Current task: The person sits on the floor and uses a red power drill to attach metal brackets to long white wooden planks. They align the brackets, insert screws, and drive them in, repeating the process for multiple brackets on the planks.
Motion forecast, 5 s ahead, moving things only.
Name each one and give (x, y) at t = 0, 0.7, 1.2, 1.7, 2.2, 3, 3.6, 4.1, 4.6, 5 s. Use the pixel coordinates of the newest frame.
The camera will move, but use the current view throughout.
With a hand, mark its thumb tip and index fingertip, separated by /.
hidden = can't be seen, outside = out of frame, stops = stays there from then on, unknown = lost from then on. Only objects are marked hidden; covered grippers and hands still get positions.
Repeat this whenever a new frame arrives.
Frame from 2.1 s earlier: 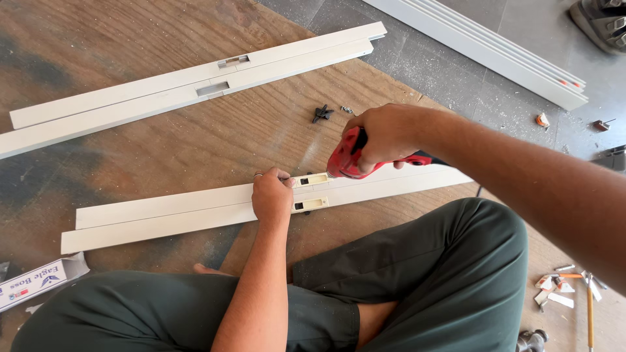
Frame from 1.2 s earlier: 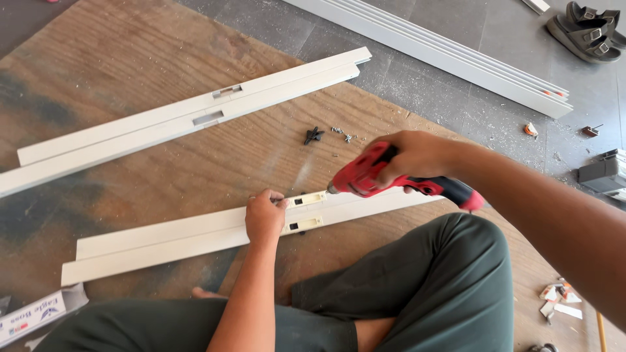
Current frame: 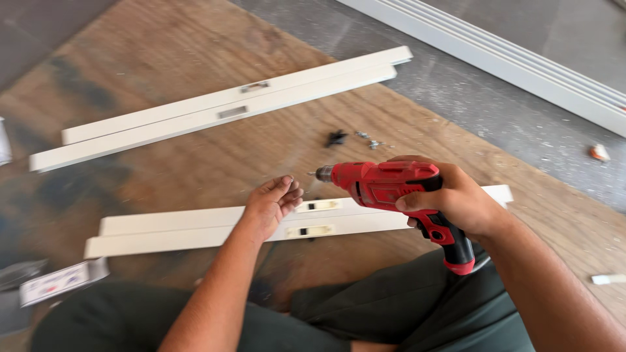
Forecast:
red power drill: (391, 186) (352, 210) (331, 197) (304, 190) (299, 191) (292, 191) (286, 193) (289, 191) (302, 203) (309, 204)
small silver screw: (291, 182) (292, 191) (305, 201) (302, 203) (296, 199) (292, 200) (293, 203) stops
left hand: (287, 179)/(292, 181) (284, 190)/(290, 191) (296, 207)/(304, 198) (298, 205)/(302, 198) (289, 199)/(295, 198) (290, 203)/(294, 196) (295, 210)/(297, 198) (299, 211)/(296, 198) stops
right hand: (402, 205)/(386, 170) (359, 236)/(348, 187) (335, 216)/(332, 177) (308, 207)/(312, 174) (314, 210)/(312, 177) (312, 210)/(304, 177) (306, 209)/(299, 186) (313, 214)/(304, 179) (299, 211)/(309, 197) (297, 210)/(314, 203)

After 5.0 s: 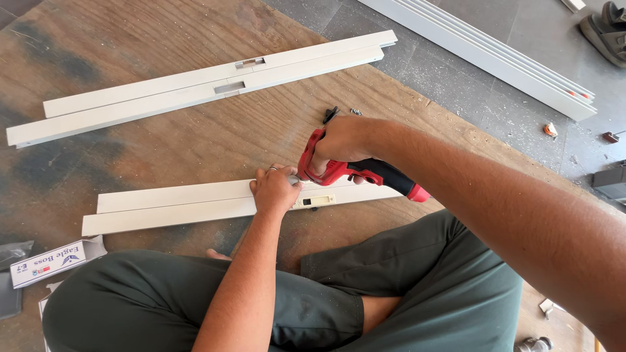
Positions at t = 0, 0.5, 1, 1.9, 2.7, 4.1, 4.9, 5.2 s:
red power drill: (331, 169) (341, 168) (416, 137) (425, 131) (429, 131) (383, 181) (339, 156) (327, 155)
small silver screw: (294, 180) (296, 179) (302, 168) hidden hidden hidden hidden hidden
left hand: (302, 187)/(296, 174) (305, 185)/(297, 175) (309, 171)/(303, 168) (364, 133)/(362, 122) (360, 128)/(359, 125) (285, 174)/(290, 170) (287, 188)/(296, 175) (286, 188)/(296, 174)
right hand: (321, 174)/(333, 168) (329, 174)/(328, 167) (414, 153)/(410, 136) (421, 163)/(408, 132) (423, 160)/(416, 142) (401, 206)/(371, 165) (358, 174)/(346, 153) (341, 170)/(334, 148)

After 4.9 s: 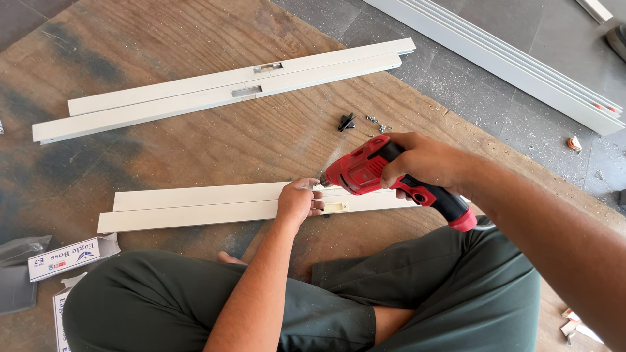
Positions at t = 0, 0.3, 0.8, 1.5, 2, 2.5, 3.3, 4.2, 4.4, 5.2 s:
red power drill: (370, 166) (359, 165) (333, 161) (330, 163) (337, 163) (476, 155) (509, 180) (494, 168) stops
pair of white planks with cream latches: (272, 201) (272, 201) (272, 201) (272, 201) (272, 201) (310, 195) (317, 199) outside outside outside
left hand: (308, 194)/(317, 182) (308, 195)/(317, 181) (304, 185)/(304, 177) (306, 181)/(307, 181) (307, 184)/(307, 179) (326, 211)/(309, 175) (303, 225)/(306, 181) outside outside outside
right hand: (384, 184)/(372, 162) (369, 179)/(360, 158) (338, 173)/(344, 150) (344, 183)/(343, 149) (350, 184)/(347, 149) (472, 147)/(471, 148) (527, 175)/(532, 189) (375, 151)/(384, 120) (332, 158)/(338, 125) (299, 133)/(301, 103)

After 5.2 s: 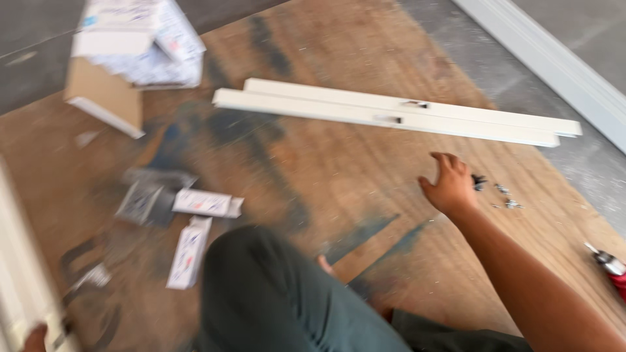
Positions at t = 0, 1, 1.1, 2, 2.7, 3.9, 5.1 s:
pair of white planks with cream latches: (22, 288) hidden hidden hidden hidden hidden (25, 243)
pair of white planks with empty slots: (401, 111) (425, 124) (424, 149) (378, 212) (364, 206) (372, 205) (398, 211)
left hand: (74, 311)/(30, 316) (342, 149)/(353, 105) (333, 167)/(350, 123) (339, 226)/(355, 184) (345, 227)/(357, 183) (352, 226)/(365, 185) (185, 104)/(167, 99)
right hand: (420, 180)/(433, 152) (465, 167)/(461, 122) (465, 195)/(463, 148) (561, 282)/(559, 272) (551, 279)/(546, 271) (555, 278)/(549, 263) (533, 255)/(542, 239)

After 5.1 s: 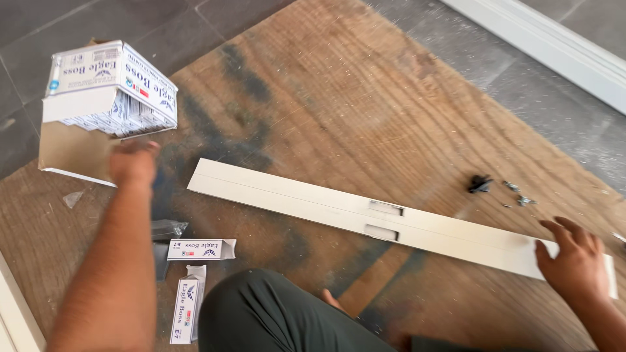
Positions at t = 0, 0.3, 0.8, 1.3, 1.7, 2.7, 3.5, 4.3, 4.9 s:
small white Eagle Boss box: hidden hidden hidden (146, 162) (409, 259) (455, 281) (454, 287) (450, 277) (453, 283)
left hand: (156, 146)/(137, 144) (98, 124)/(73, 125) (81, 120)/(65, 122) (119, 161)/(105, 164) (377, 211)/(376, 209) (407, 283)/(404, 252) (405, 282)/(405, 254) (403, 273)/(407, 250) (393, 263)/(409, 248)
right hand: (538, 242)/(544, 223) (543, 243)/(548, 222) (547, 243)/(557, 222) (540, 249)/(551, 222) (489, 248)/(497, 227) (414, 281)/(418, 265) (414, 283)/(419, 273) (427, 258)/(420, 258) (415, 266)/(408, 264)

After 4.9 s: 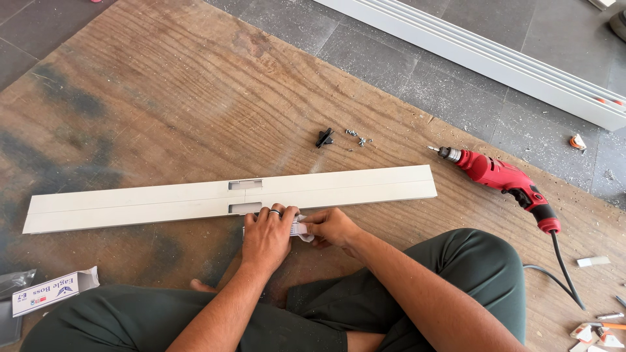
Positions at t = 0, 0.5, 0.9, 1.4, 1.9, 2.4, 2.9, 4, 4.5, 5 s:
small white Eagle Boss box: (296, 228) (300, 223) (263, 205) (268, 228) (200, 222) (32, 47) stops
cream latch in clear plastic bag: hidden hidden (312, 192) (315, 193) (315, 192) (308, 194) (297, 197) (293, 201) (293, 197) (301, 189)
left hand: (283, 230)/(293, 212) (285, 221)/(293, 204) (269, 217)/(253, 195) (276, 203)/(259, 215) (197, 200)/(197, 183) (279, 211)/(262, 180) (294, 207)/(280, 196) (315, 207)/(298, 189) (281, 212)/(285, 186) (286, 208)/(281, 185)
right hand: (299, 226)/(299, 227) (302, 218)/(296, 222) (337, 181)/(330, 182) (340, 182)/(333, 182) (339, 182)/(333, 183) (332, 182)/(331, 185) (318, 192)/(316, 176) (312, 203)/(299, 194) (306, 199)/(308, 192) (327, 172)/(316, 177)

